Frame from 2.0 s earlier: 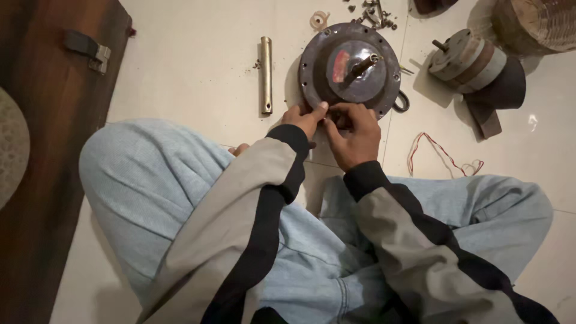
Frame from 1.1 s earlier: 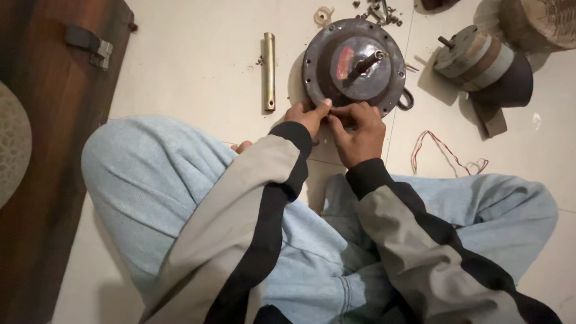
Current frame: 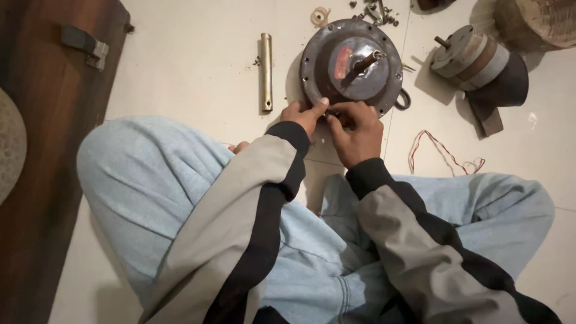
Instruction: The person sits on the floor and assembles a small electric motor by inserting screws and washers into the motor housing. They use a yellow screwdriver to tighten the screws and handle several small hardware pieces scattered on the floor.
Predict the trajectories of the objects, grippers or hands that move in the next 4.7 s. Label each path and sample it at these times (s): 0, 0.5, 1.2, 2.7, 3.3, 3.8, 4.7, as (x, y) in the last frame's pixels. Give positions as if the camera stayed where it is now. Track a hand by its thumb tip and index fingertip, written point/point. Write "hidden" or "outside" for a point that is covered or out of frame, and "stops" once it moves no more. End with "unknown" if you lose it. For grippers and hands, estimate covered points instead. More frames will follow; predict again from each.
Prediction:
round dark brown motor housing: (351, 68) (351, 69) (351, 69) (338, 75) (333, 78) (332, 76) (343, 81)
small metal screw: (328, 112) (327, 114) (328, 113) (379, 116) (372, 120) (367, 120) hidden
left hand: (327, 100)/(312, 111) (327, 99)/(314, 107) (326, 99)/(313, 110) (285, 79)/(265, 73) (341, 126)/(337, 144) (332, 121)/(328, 135) (297, 79)/(294, 93)
right hand: (330, 119)/(333, 112) (331, 118)/(335, 109) (331, 121)/(333, 110) (389, 115)/(390, 110) (383, 118)/(382, 112) (376, 121)/(374, 116) (401, 105)/(388, 109)

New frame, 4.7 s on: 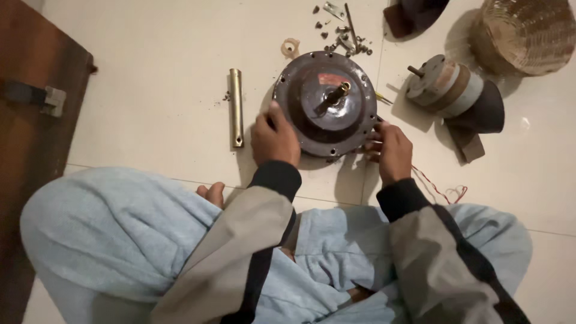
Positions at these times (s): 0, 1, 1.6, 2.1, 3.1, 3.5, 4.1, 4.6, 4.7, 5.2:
round dark brown motor housing: (325, 103) (324, 119) (327, 120) (325, 120) (324, 117) (335, 127) (305, 155) (308, 167) (307, 170) (303, 161)
left hand: (277, 104)/(277, 116) (267, 94)/(271, 114) (270, 94)/(273, 113) (268, 90)/(273, 104) (283, 70)/(283, 91) (299, 78)/(292, 99) (288, 80)/(284, 100) (283, 85)/(282, 110) (284, 86)/(280, 114) (280, 75)/(276, 101)
right hand: (385, 125)/(374, 128) (375, 94)/(373, 112) (373, 94)/(373, 113) (380, 95)/(379, 109) (379, 89)/(379, 105) (323, 66)/(329, 80) (312, 88)/(318, 105) (308, 91)/(317, 115) (309, 92)/(317, 118) (299, 87)/(312, 110)

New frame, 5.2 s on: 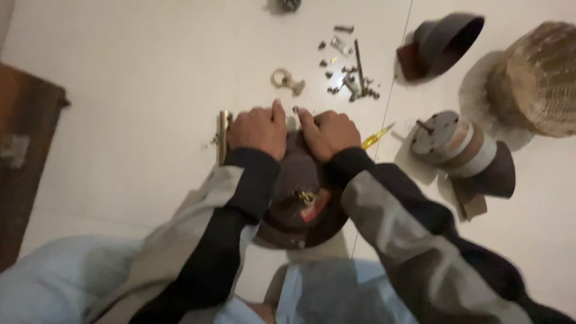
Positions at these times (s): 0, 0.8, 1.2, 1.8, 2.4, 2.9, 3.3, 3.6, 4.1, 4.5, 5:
round dark brown motor housing: (296, 191) (299, 189) (298, 197) (298, 192) (295, 194) (295, 197) (291, 197) (292, 194) (290, 188) (288, 197) (301, 213)
left hand: (279, 100)/(273, 123) (282, 120)/(276, 137) (275, 125)/(273, 145) (282, 122)/(281, 141) (292, 119)/(284, 140) (303, 123)/(288, 140) (302, 121)/(294, 127) (295, 115)/(282, 129) (283, 125)/(278, 130) (303, 130)/(291, 136) (317, 157)/(302, 157)
right hand: (298, 113)/(310, 136) (304, 121)/(307, 139) (301, 128)/(307, 147) (324, 123)/(317, 138) (320, 132)/(308, 137) (325, 145)/(312, 141) (322, 146)/(317, 143) (336, 163)/(333, 151) (338, 171)/(332, 160) (329, 165)/(325, 159) (333, 185)/(324, 179)

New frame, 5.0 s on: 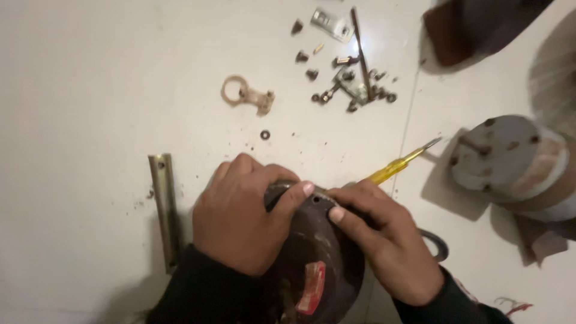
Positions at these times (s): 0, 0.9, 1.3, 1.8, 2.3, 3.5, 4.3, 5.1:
round dark brown motor housing: (295, 259) (312, 239) (314, 249) (318, 260) (308, 260) (311, 248) (313, 244) (310, 241)
left hand: (311, 187)/(294, 183) (315, 163)/(304, 159) (312, 174)/(310, 172) (319, 181)/(311, 178) (310, 186)/(304, 181) (304, 171)/(296, 171) (304, 164)/(299, 165) (294, 164)/(290, 168)
right hand: (337, 215)/(327, 203) (358, 174)/(347, 163) (359, 188)/(344, 177) (362, 190)/(347, 177) (357, 200)/(341, 183) (364, 184)/(347, 176) (366, 182)/(348, 166) (376, 186)/(363, 171)

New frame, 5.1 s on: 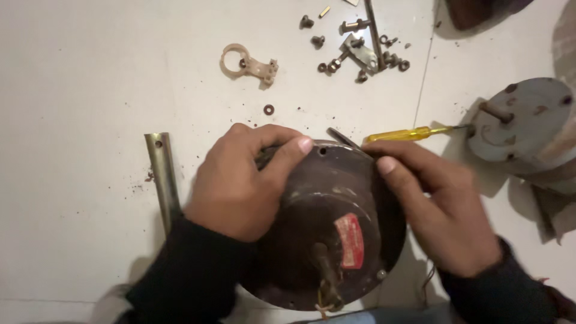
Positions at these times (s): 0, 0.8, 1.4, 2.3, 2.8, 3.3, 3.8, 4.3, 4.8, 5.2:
round dark brown motor housing: (317, 225) (304, 212) (241, 162) (298, 213) (300, 220) (316, 225) stops
small metal screw: hidden hidden (316, 242) (397, 162) (378, 150) (355, 167) (364, 163) (357, 165) (360, 159) (360, 158)
left hand: (298, 145)/(294, 150) (287, 129)/(282, 131) (179, 85)/(185, 104) (284, 126)/(286, 128) (270, 145)/(280, 136) (316, 146)/(317, 133) (332, 150)/(338, 140) stops
right hand: (385, 166)/(370, 151) (380, 205)/(362, 181) (318, 247)/(337, 192) (404, 172)/(405, 166) (388, 159)/(379, 144) (371, 173)/(362, 162) (378, 165)/(369, 156) (366, 174)/(365, 155) (364, 169)/(370, 156) (361, 170)/(370, 157)

